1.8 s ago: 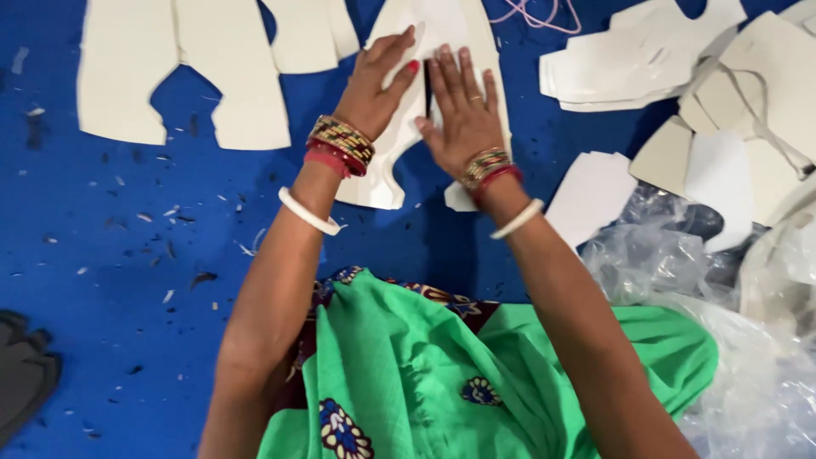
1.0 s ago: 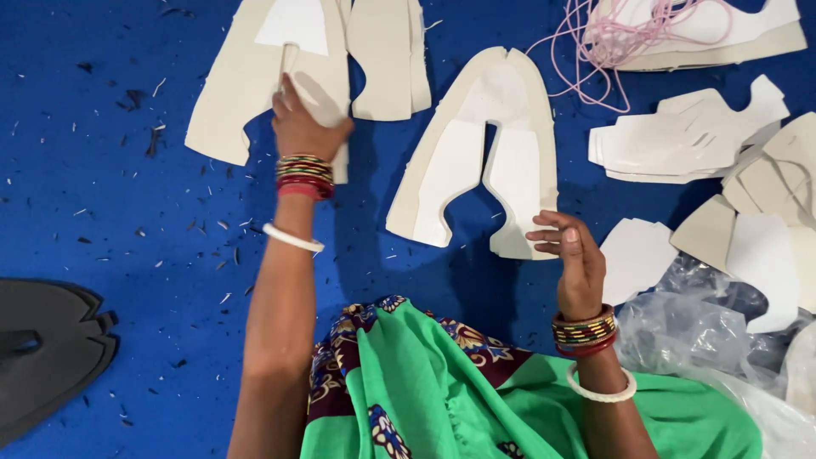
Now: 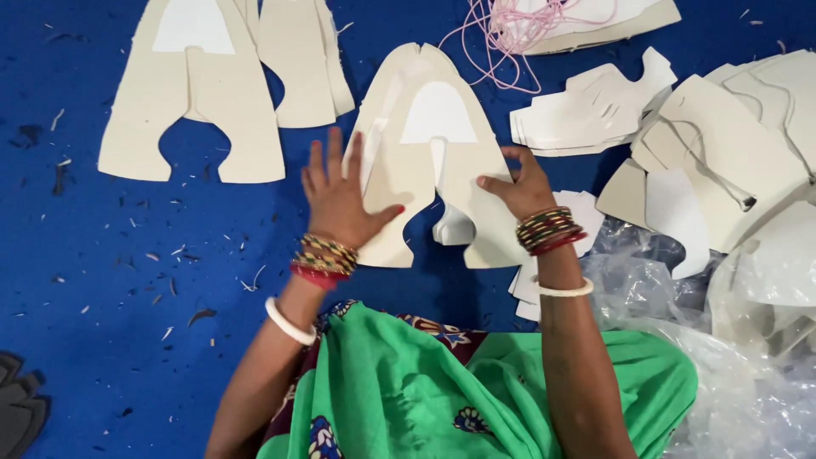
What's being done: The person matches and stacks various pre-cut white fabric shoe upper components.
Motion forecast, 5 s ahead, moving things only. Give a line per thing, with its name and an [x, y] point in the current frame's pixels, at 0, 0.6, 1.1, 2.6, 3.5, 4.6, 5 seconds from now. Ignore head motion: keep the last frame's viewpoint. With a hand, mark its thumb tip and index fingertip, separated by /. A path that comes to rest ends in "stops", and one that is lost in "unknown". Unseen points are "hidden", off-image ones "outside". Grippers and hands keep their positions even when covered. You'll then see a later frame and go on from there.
cream U-shaped shoe upper with white toe patch: [433, 163] [421, 139] [410, 136] stops
white curved side lining piece: [567, 236] [567, 236] [562, 243] [456, 188] [440, 170] stops
left hand: [402, 204]/[359, 130] [384, 200]/[346, 130] [388, 195]/[346, 133] [383, 156]/[399, 134] [367, 153]/[420, 120] [415, 169]/[420, 119] [414, 167]/[425, 115]
right hand: [479, 181]/[502, 152] [474, 161]/[503, 136] [517, 257]/[555, 253] [465, 200]/[467, 190] [448, 182]/[455, 175] [440, 184]/[461, 168] [437, 186]/[463, 161]

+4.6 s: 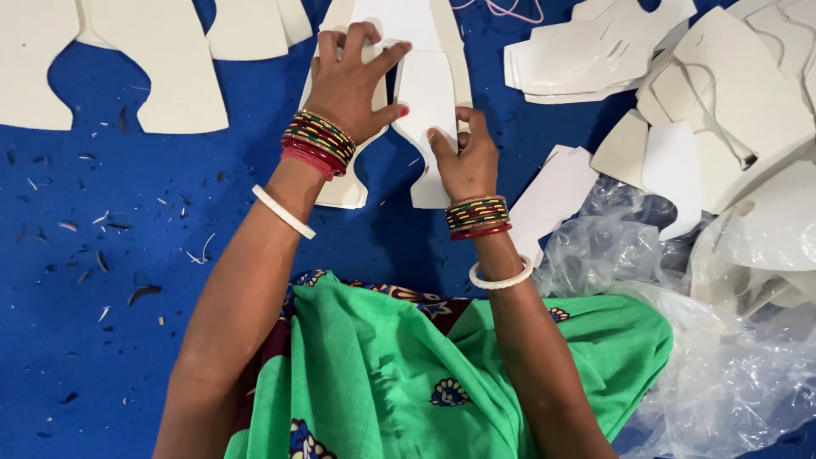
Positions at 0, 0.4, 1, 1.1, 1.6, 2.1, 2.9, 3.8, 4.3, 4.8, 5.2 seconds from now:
white curved side lining piece: hidden hidden hidden hidden hidden hidden hidden [609, 77] [609, 77] [593, 74] [592, 85]
left hand: [401, 112]/[407, 46] [400, 109]/[414, 41] [400, 110]/[409, 49] [401, 109]/[410, 50] [401, 100]/[407, 44] [397, 101]/[403, 44] [398, 90]/[414, 45] [364, 72]/[375, 20] [313, 120]/[317, 86] [335, 129]/[341, 96] [341, 132]/[349, 101]
right hand: [431, 130]/[455, 110] [428, 133]/[458, 102] [430, 128]/[458, 89] [431, 129]/[459, 89] [440, 194]/[470, 146] [433, 193]/[455, 164] [406, 133]/[427, 74] [577, 130]/[588, 120] [591, 92]/[625, 70] [587, 80]/[603, 66] [586, 112]/[595, 107]

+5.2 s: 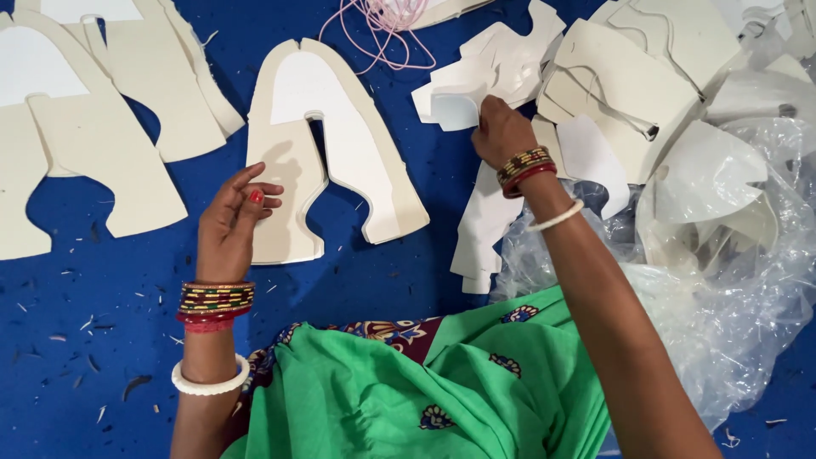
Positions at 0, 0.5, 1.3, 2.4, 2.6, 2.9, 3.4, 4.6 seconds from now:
white curved side lining piece: [472, 105] [384, 214] [308, 253] [294, 202] [275, 207] [267, 183] [279, 182] [279, 183]
white curved side lining piece: [472, 107] [387, 214] [451, 106] [402, 139] stops
left hand: [256, 192]/[260, 167] [390, 245]/[375, 172] [301, 251]/[327, 255] [284, 231]/[281, 212] [256, 220]/[248, 193] [252, 194]/[235, 160] [267, 192]/[253, 149] [274, 196]/[247, 152]
right hand: [481, 128]/[486, 121] [381, 231]/[391, 214] [480, 112]/[489, 104] [312, 204]/[314, 176] [318, 179]/[317, 157] [340, 171]/[346, 127] [339, 172]/[348, 128] [309, 172]/[284, 127]

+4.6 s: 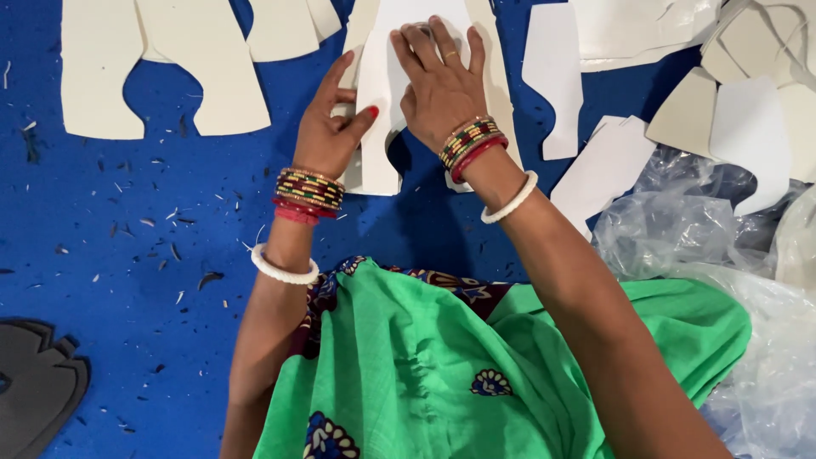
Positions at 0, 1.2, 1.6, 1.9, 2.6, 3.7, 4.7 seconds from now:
cream U-shaped shoe upper with white toe patch: [159, 36] [159, 36] [159, 36] [133, 20] [272, 101] [442, 67] [442, 67]
white curved side lining piece: [555, 74] [555, 74] [555, 74] [555, 74] [555, 74] [558, 63] [379, 106]
left hand: [373, 116]/[351, 58] [371, 178]/[360, 167] [430, 123]/[386, 60] [279, 53]/[193, 6] [411, 205]/[395, 133] [404, 142]/[339, 60] [366, 106]/[349, 60]
right hand: [415, 92]/[398, 30] [410, 71]/[393, 19] [408, 61]/[392, 28] [384, 86]/[405, 20] [446, 45]/[375, 6] [547, 87]/[602, 52] [447, 87]/[444, 41]

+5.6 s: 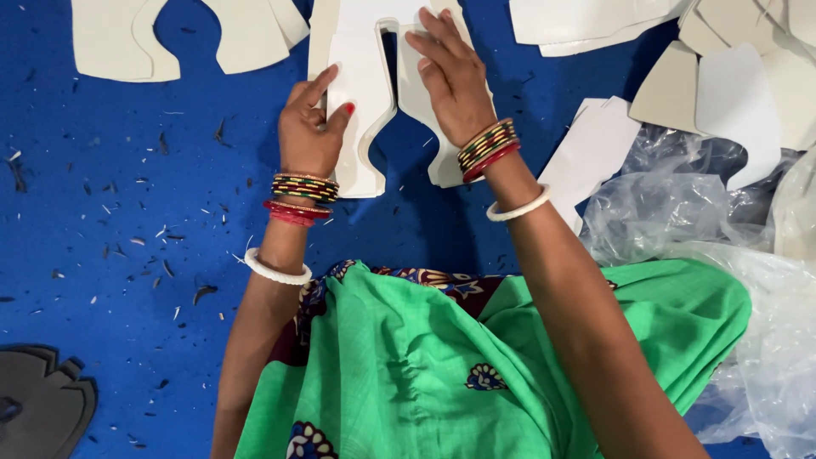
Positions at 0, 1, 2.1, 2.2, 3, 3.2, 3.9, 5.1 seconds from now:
white curved side lining piece: [589, 153] [589, 153] [589, 153] [589, 153] [643, 184] [633, 180] outside [398, 92]
left hand: [351, 111]/[339, 67] [356, 186]/[335, 135] [244, 96]/[319, 78] [226, 151]/[288, 108] [489, 220]/[504, 195] [539, 244]/[558, 219] [555, 264]/[571, 216] [368, 64]/[395, 23]
right hand: [425, 63]/[408, 39] [378, 82]/[360, 31] [443, 2]/outside [516, 12]/[493, 1] [582, 188]/[615, 166] [599, 188]/[605, 175] outside [456, 89]/[468, 71]

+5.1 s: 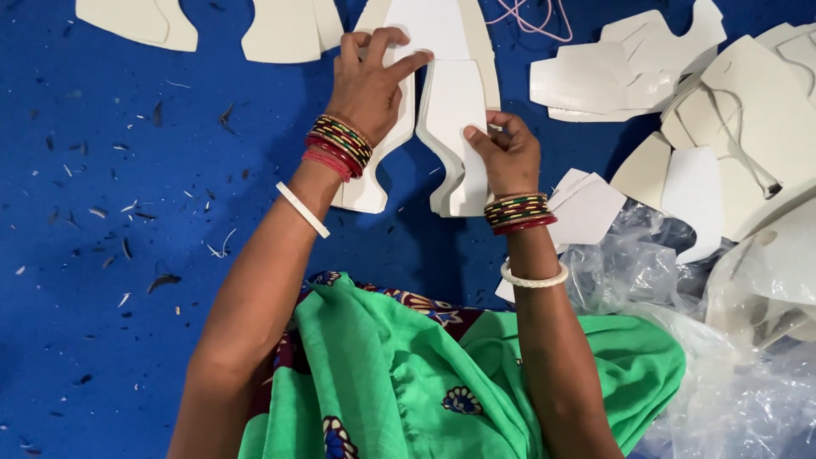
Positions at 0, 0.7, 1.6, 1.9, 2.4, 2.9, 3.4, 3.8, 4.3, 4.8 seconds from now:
cream U-shaped shoe upper with white toe patch: [204, 10] [204, 10] [204, 10] [204, 10] [204, 10] [204, 10] outside outside [358, 244] [435, 147]
white curved side lining piece: [454, 128] [450, 125] [428, 130] [424, 133] [437, 133] [501, 158] [501, 158] [501, 158] [501, 158] hidden
left hand: [390, 86]/[429, 57] [410, 87]/[435, 58] [422, 95]/[423, 48] [422, 92]/[421, 48] [423, 100]/[426, 52] [422, 92]/[430, 56] [352, 46]/outside [242, 44]/outside [365, 320]/[319, 196] [318, 187]/[307, 150]
right hand: [468, 130]/[479, 117] [463, 125]/[478, 113] [463, 195]/[460, 182] [461, 193]/[458, 179] [452, 190]/[474, 176] [497, 89]/[480, 90] [529, 77]/[483, 62] [503, 105]/[484, 75] [407, 188]/[420, 85] [493, 189]/[538, 111]

